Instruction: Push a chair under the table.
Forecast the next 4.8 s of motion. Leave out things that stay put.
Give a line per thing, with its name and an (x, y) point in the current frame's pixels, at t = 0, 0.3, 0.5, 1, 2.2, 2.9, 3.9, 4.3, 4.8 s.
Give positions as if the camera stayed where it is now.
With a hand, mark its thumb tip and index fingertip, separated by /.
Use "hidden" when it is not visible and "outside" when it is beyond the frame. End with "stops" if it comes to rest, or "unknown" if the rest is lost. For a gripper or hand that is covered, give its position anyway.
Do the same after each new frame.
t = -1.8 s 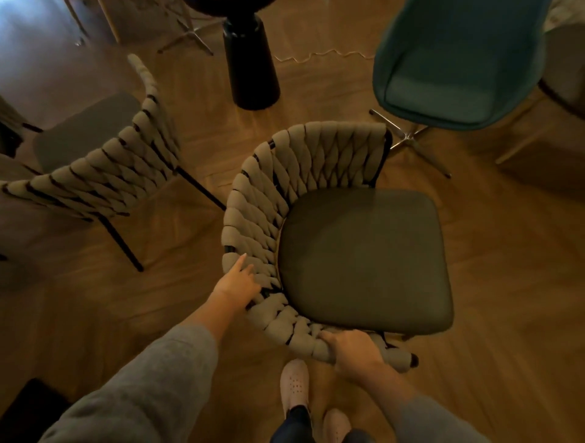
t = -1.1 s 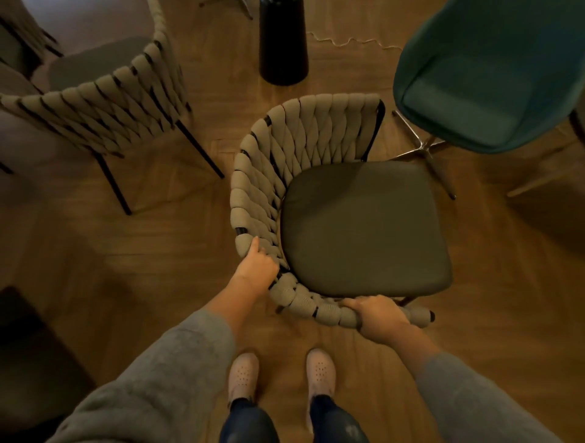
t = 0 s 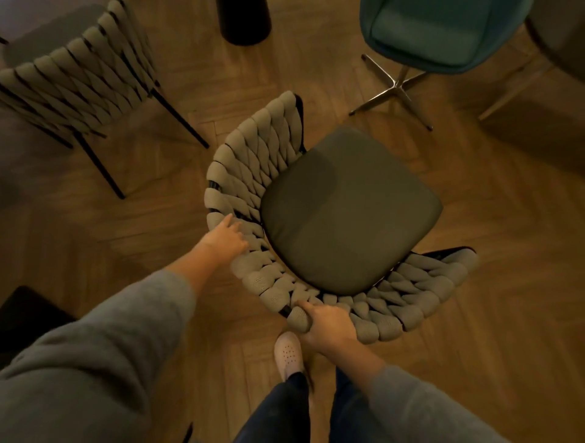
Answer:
woven-back chair with olive-gray seat: (329, 224) (337, 200) (347, 174) (358, 150) (347, 275) (223, 229) (100, 215) (64, 235) (44, 253)
left hand: (228, 252)/(249, 240) (247, 240)/(256, 230) (272, 229)/(278, 219) (299, 218)/(306, 211) (380, 355)/(367, 338) (305, 280)/(286, 267) (215, 221)/(201, 225) (193, 239)/(181, 242) (184, 251)/(170, 251)
right hand: (297, 326)/(293, 300) (328, 301)/(316, 281) (358, 272)/(346, 257) (391, 228)/(374, 215) (411, 256)/(392, 257) (287, 184)/(282, 194) (149, 161)/(150, 176) (119, 175)/(123, 190) (114, 187)/(119, 197)

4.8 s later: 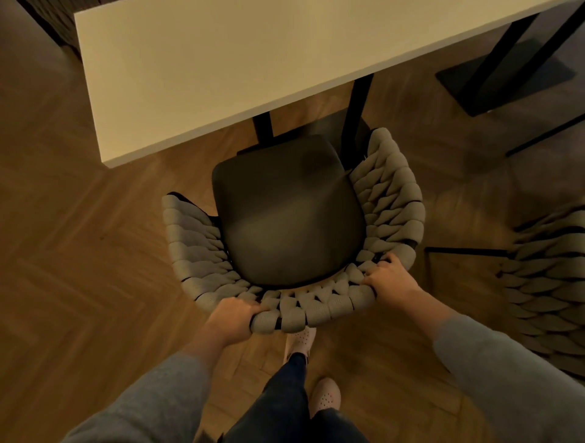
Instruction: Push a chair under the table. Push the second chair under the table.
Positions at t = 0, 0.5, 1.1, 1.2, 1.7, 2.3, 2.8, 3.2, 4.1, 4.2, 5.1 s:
woven-back chair with olive-gray seat: (292, 230) (289, 212) (286, 183) (287, 180) (288, 175) (318, 171) stops
woven-back chair with olive-gray seat: (550, 288) (550, 288) (550, 288) (550, 288) (550, 288) (550, 288) outside outside (582, 329) (565, 332) (527, 321)
left hand: (260, 315)/(275, 301) (265, 289)/(276, 279) (268, 255)/(277, 247) (270, 249)/(280, 241) (269, 247)/(280, 234) (471, 221)/(471, 196) (558, 248)/outside (572, 247)/(573, 252) (494, 325)/(506, 323) (483, 341)/(494, 336) (476, 383)/(477, 372)
right hand: (370, 287)/(361, 284) (372, 255)/(360, 252) (371, 218)/(354, 212) (371, 213)/(355, 208) (367, 203)/(350, 182) (531, 276)/(566, 244) (580, 330)/outside (584, 344)/outside (568, 430)/(567, 412) outside/(566, 432) outside

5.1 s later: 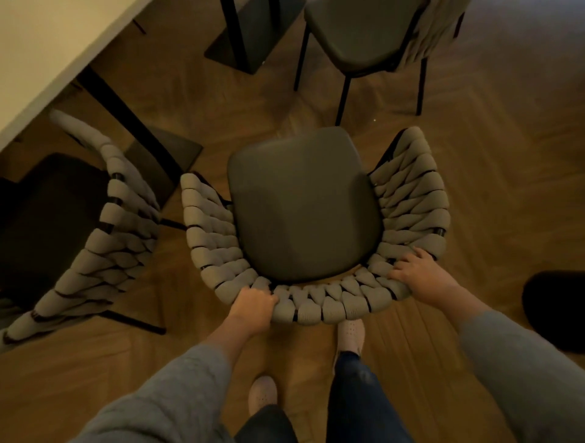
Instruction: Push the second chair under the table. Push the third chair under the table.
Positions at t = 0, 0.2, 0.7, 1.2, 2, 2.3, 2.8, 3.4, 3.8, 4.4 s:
woven-back chair with olive-gray seat: (309, 224) (311, 201) (290, 154) (264, 130) (236, 110) (227, 104) (202, 103) (185, 106) (181, 107) (188, 99)
left hand: (271, 308)/(276, 297) (292, 281)/(295, 273) (298, 212)/(300, 208) (284, 168)/(284, 170) (260, 128)/(259, 133) (244, 120)/(244, 127) (209, 118)/(208, 119) (190, 121)/(190, 121) (208, 118)/(193, 115) (341, 20)/(328, 10)
right hand: (405, 280)/(385, 273) (414, 235)/(395, 233) (390, 150)/(373, 154) (357, 99)/(339, 106) (311, 64)/(298, 70) (299, 59)/(287, 63) (266, 54)/(257, 60) (243, 48)/(237, 54) (247, 47)/(218, 37) outside

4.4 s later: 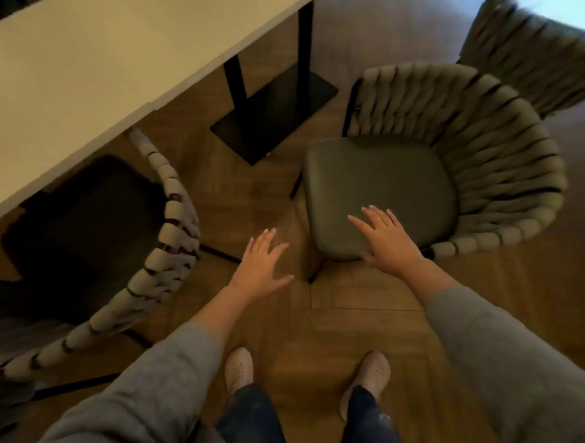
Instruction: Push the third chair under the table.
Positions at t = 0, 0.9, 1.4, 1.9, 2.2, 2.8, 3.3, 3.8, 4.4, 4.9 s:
woven-back chair with olive-gray seat: (416, 178) (493, 152) (488, 145) (422, 123) (396, 119) (409, 109) (440, 119) (453, 132) (396, 95) (386, 84)
left hand: (294, 273)/(287, 240) (493, 258)/(479, 229) (473, 248)/(469, 242) (379, 221)/(384, 215) (341, 210)/(346, 206) (465, 186)/(422, 179) (455, 203)/(440, 193) (446, 220)/(440, 207) (395, 183)/(389, 173) (393, 165)/(390, 161)
right hand: (359, 252)/(349, 211) (553, 215)/(516, 199) (538, 194)/(511, 191) (467, 192)/(452, 189) (434, 196)/(427, 193) (458, 122)/(430, 129) (476, 145)/(457, 149) (490, 162)/(468, 167) (439, 128)/(424, 133) (431, 117)/(414, 124)

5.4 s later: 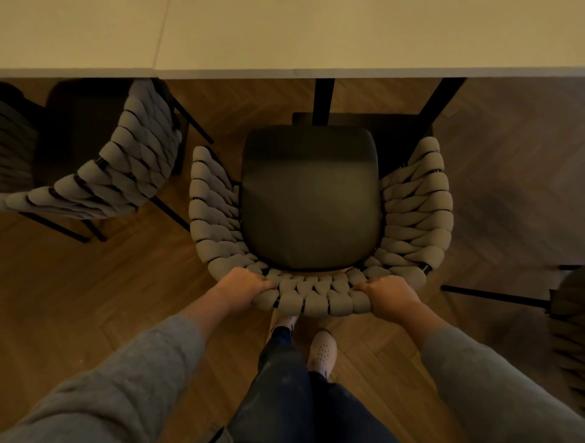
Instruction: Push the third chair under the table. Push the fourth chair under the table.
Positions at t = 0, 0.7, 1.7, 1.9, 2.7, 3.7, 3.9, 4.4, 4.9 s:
woven-back chair with olive-gray seat: (314, 219) (311, 199) (322, 152) (323, 149) (343, 155) stops
woven-back chair with dark green seat: (569, 324) (569, 324) (569, 324) (569, 324) (569, 324) outside outside outside (576, 387)
left hand: (257, 288)/(276, 278) (257, 269)/(274, 258) (268, 200)/(287, 192) (270, 197)/(286, 191) (471, 230)/(489, 198) outside outside (583, 374)/outside outside
right hand: (367, 294)/(351, 284) (367, 266)/(352, 257) (370, 212)/(363, 202) (370, 209)/(362, 198) (546, 298)/outside outside outside outside outside

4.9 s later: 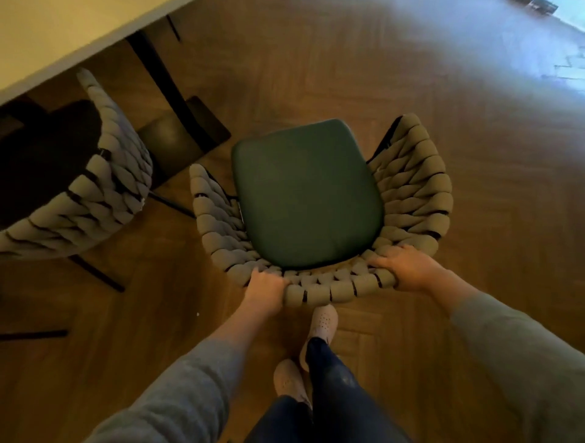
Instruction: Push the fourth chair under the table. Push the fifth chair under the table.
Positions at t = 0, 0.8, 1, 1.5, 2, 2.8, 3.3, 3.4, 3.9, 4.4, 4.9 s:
woven-back chair with dark green seat: (313, 210) (295, 162) (275, 141) (237, 102) (233, 83) (224, 61) (205, 45) (201, 42) (201, 46) (203, 39) (217, 18)
left hand: (280, 292)/(287, 282) (283, 251)/(286, 243) (273, 231)/(275, 223) (242, 182)/(246, 181) (238, 161)/(242, 160) (218, 133)/(223, 134) (196, 116)/(202, 113) (192, 113)/(198, 110) (189, 117)/(199, 113) (214, 110)/(203, 109) (269, 2)/(262, 8)
right hand: (388, 277)/(367, 261) (385, 190)/(370, 191) (364, 165)/(350, 168) (327, 124)/(315, 127) (321, 105)/(310, 109) (307, 90)/(299, 94) (282, 71)/(272, 75) (277, 67)/(267, 72) (274, 67)/(261, 71) (272, 73)/(254, 65) outside

